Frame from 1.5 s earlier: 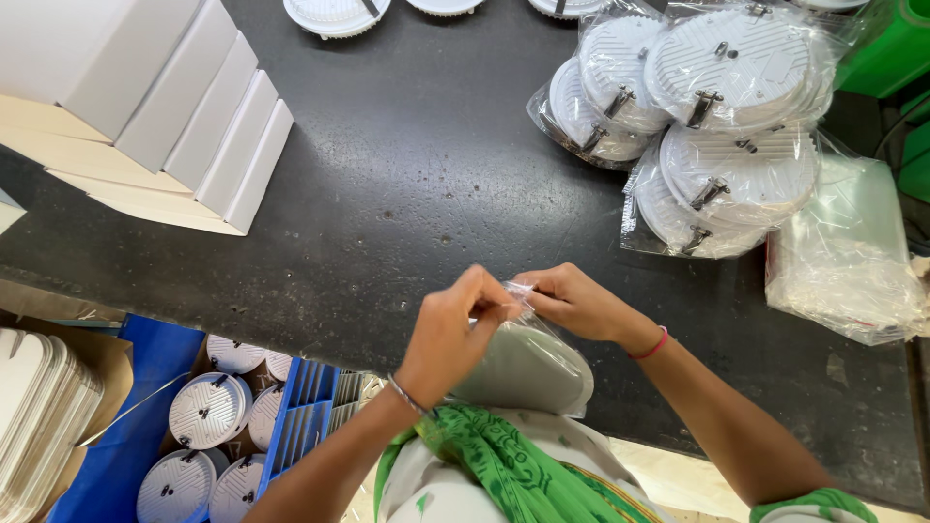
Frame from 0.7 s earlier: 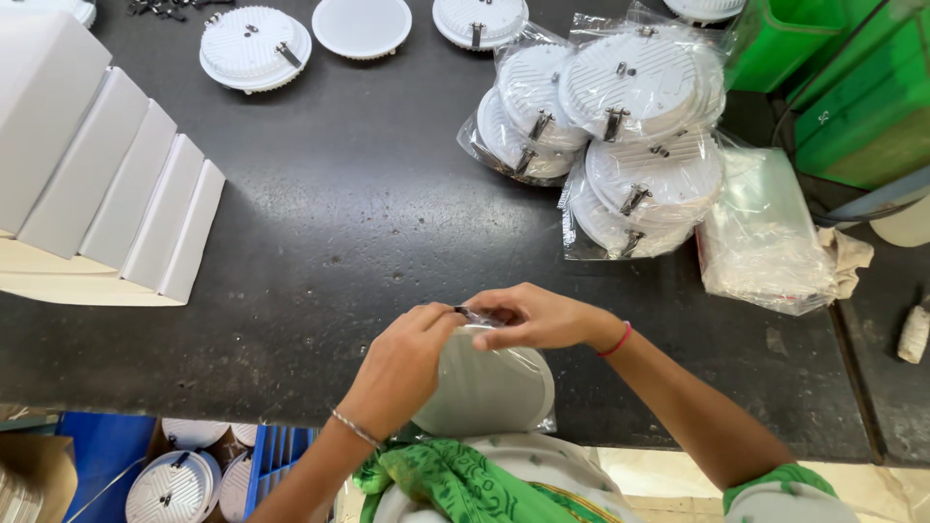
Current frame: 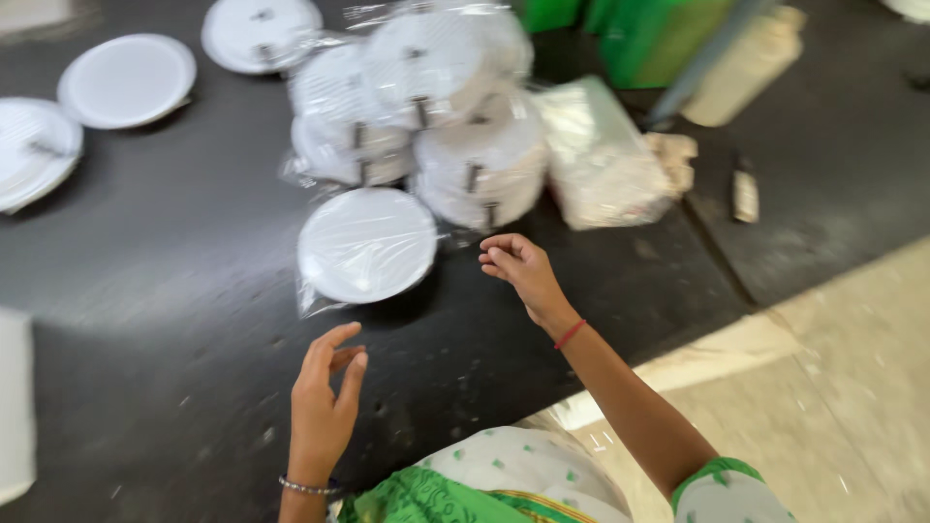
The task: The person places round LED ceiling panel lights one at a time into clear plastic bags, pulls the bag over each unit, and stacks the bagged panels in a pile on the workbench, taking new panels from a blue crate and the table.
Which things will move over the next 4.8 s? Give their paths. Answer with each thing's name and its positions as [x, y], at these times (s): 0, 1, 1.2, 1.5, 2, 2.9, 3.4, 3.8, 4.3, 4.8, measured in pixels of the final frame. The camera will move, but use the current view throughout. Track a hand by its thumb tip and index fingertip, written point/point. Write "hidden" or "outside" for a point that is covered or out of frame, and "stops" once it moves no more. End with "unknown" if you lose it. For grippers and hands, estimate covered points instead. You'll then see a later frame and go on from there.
clear plastic bag: hidden [623, 160] [616, 157] [639, 154] [541, 255] [330, 378] [138, 432] [118, 426] [228, 383] [244, 382]
left hand: [363, 357]/[354, 329] [609, 292]/[610, 259] [620, 293]/[626, 263] [619, 278]/[601, 221] [513, 274]/[499, 264] [214, 422]/[241, 421] outside outside/[95, 479] [295, 462]/[264, 399] [152, 462]/[69, 476]
right hand: [499, 251]/[492, 245] [645, 227]/[636, 222] [626, 216]/[620, 206] [626, 226]/[623, 219] [577, 262]/[577, 246] [361, 271]/[374, 294] [130, 280]/[107, 289] [232, 354]/[209, 368] [262, 425]/[213, 397] [170, 421]/[116, 331]

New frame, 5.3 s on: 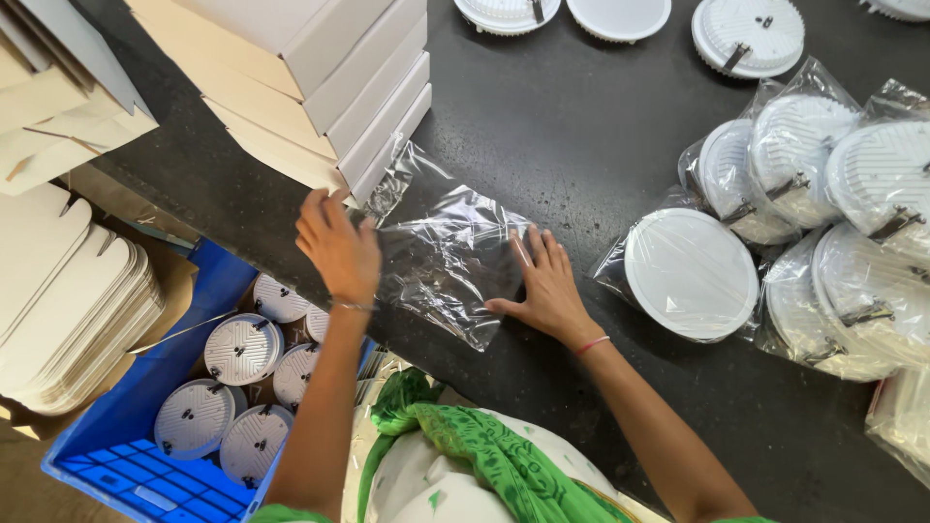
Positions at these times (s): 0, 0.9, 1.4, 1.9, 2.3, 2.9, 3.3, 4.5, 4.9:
round white LED panel: [507, 9] [507, 9] outside [546, 102] [579, 206] [576, 329] [494, 299] [475, 255] [582, 406]
clear plastic bag: [443, 254] [433, 232] [442, 248] [424, 225] [423, 233] [456, 270] [443, 264] [493, 258] [579, 375]
left hand: [376, 218]/[346, 197] [510, 313]/[496, 303] [491, 323]/[484, 321] [468, 311]/[489, 290] [469, 305]/[486, 274] [501, 337]/[525, 283] [496, 334]/[516, 278] [473, 274]/[471, 276] [524, 308]/[518, 304]
right hand: [485, 310]/[516, 230] [531, 144]/[530, 158] [527, 21]/[541, 23] [568, 149]/[583, 142] [617, 255]/[621, 241] [625, 362]/[619, 339] [547, 328]/[544, 308] [642, 267]/[630, 254] [630, 342]/[594, 330]

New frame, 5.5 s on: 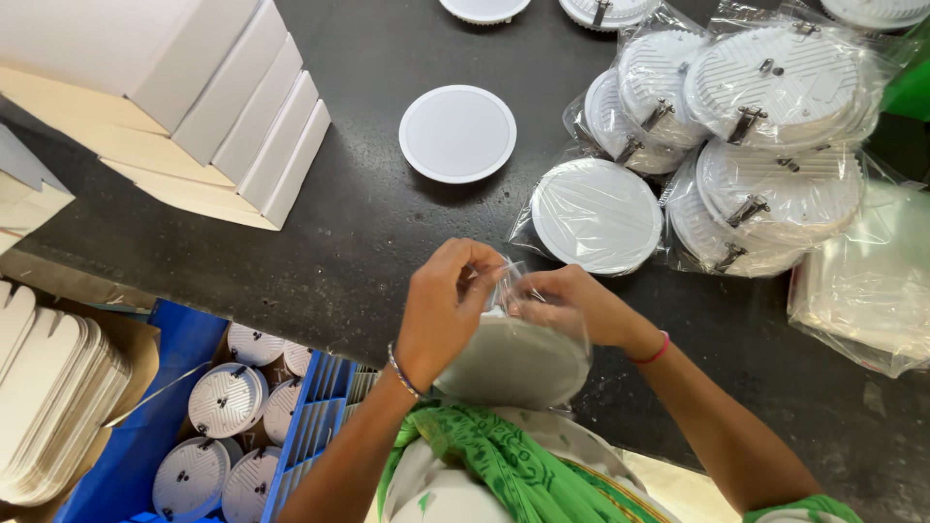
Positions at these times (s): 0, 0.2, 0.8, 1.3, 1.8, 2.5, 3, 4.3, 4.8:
round white LED panel: [513, 360] [523, 365] [507, 369] [515, 365] [515, 359] [587, 213] [596, 218] stops
clear plastic bag: [516, 346] [525, 352] [508, 357] [515, 358] [517, 352] [581, 211] [593, 218] stops
clear plastic bag: hidden hidden hidden hidden hidden hidden [900, 286] [928, 260] [924, 268]
left hand: [498, 273]/[493, 262] [534, 298]/[506, 265] [504, 307]/[494, 258] [479, 327]/[507, 309] [491, 310]/[490, 285] [506, 261]/[506, 251] [641, 316]/[641, 300] [844, 305]/[853, 287] [847, 330]/[865, 319]
right hand: [521, 313]/[511, 303] [517, 301]/[515, 303] [514, 301]/[504, 303] [513, 302]/[509, 310] [522, 326]/[509, 305] [608, 275]/[604, 259] [842, 351]/[839, 339] [854, 291]/[853, 292] [877, 370]/[872, 364]

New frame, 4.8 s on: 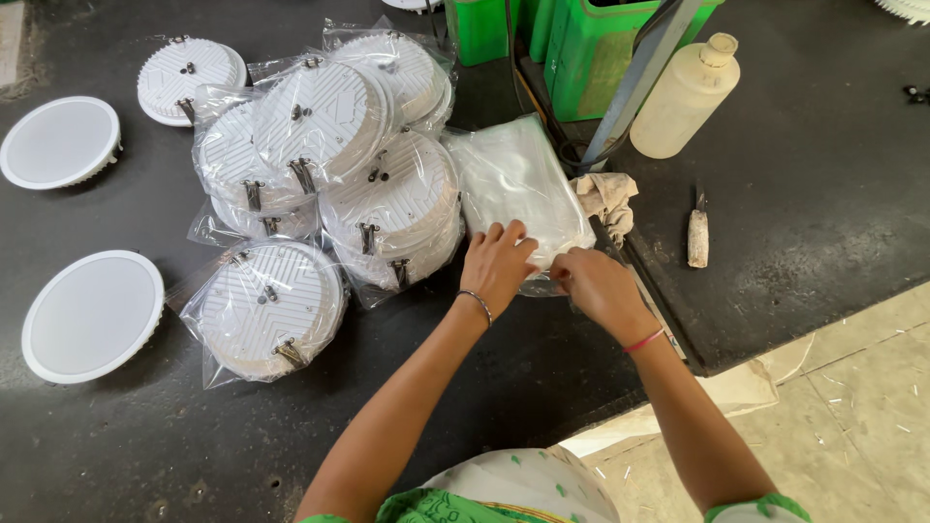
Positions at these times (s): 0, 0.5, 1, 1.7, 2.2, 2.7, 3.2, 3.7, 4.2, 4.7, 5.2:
clear plastic bag: [520, 196] [519, 202] [517, 206] [517, 202] [392, 345] [290, 477] outside outside outside outside [20, 517]
left hand: [528, 264]/[530, 248] [514, 237]/[510, 235] [491, 228]/[490, 230] [492, 260]/[494, 261] [191, 276]/[212, 277] [161, 395]/[160, 381] [156, 454]/[86, 442] outside outside outside outside
right hand: [562, 283]/[559, 278] [570, 258]/[575, 253] [542, 249]/[551, 252] [504, 259]/[506, 251] [530, 236]/[518, 208] [515, 235]/[517, 213] [181, 460]/[131, 395] [92, 399]/[84, 393] [8, 425]/[11, 425] outside [192, 461]/[134, 465]

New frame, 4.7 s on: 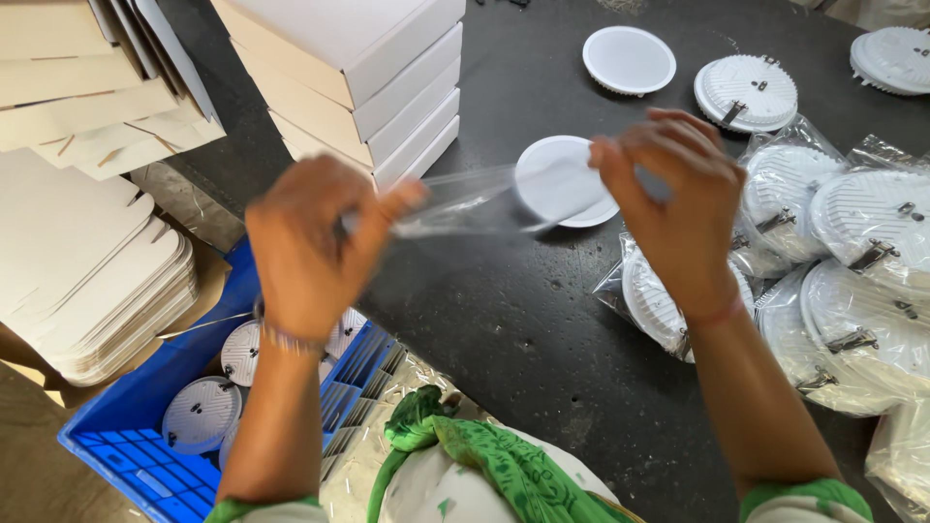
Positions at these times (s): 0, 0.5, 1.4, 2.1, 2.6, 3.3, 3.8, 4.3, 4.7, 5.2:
round white LED panel: [567, 180] [567, 180] [567, 180] [567, 180] [567, 180] [567, 180] [566, 179] [590, 185] [571, 304] [496, 294]
clear plastic bag: [494, 200] [514, 273] [496, 309] [442, 245] [442, 248] [429, 252] [433, 251] [435, 252] [441, 268] [436, 264]
left hand: [405, 192]/[360, 227] [463, 364]/[491, 328] [509, 429]/[559, 386] [375, 218]/[370, 222] [512, 353]/[492, 265] [497, 264]/[492, 262] [485, 256]/[495, 246] [482, 257]/[509, 228] [507, 278]/[536, 241] [519, 291]/[540, 251]
right hand: [603, 149]/[609, 168] [581, 340]/[564, 307] [457, 294]/[497, 238] [462, 324]/[487, 251] [488, 320]/[504, 241] [494, 319]/[502, 255] [607, 200]/[599, 175] [641, 156]/[639, 156] [636, 271]/[621, 282] [550, 319]/[541, 298]

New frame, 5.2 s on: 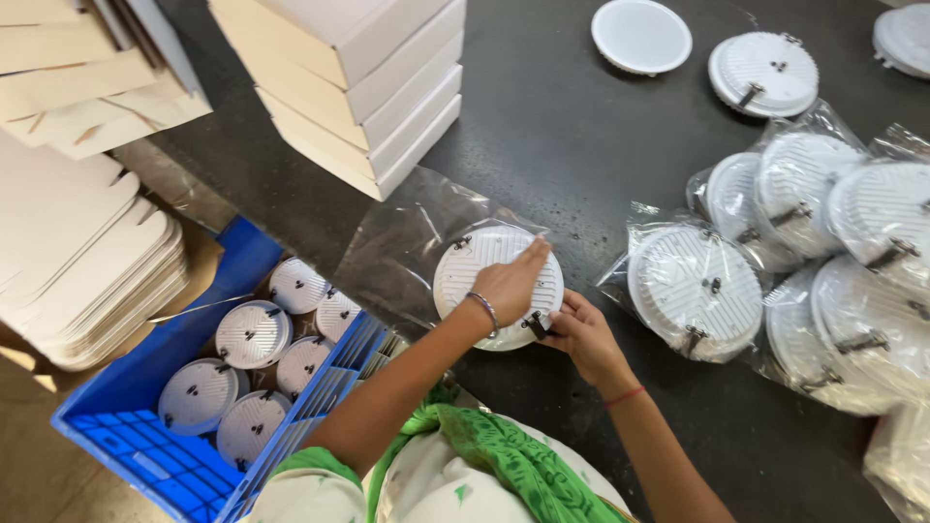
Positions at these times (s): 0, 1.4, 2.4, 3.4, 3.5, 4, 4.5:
round white LED panel: [498, 286] [508, 275] [556, 387] [551, 393] [553, 393] [574, 396] [685, 283]
clear plastic bag: [436, 254] [533, 254] [556, 373] [549, 384] [552, 383] [569, 389] [667, 277]
left hand: [522, 284]/[544, 242] [473, 272]/[469, 277] [559, 308]/[551, 301] [554, 326]/[565, 311] [549, 329]/[559, 326] [547, 347]/[573, 327] [542, 285]/[543, 257]
right hand: [553, 312]/[544, 291] [680, 265]/[662, 255] [567, 348]/[560, 327] [566, 334]/[563, 326] [569, 334]/[564, 326] [572, 348]/[567, 328] [743, 338]/[742, 336]

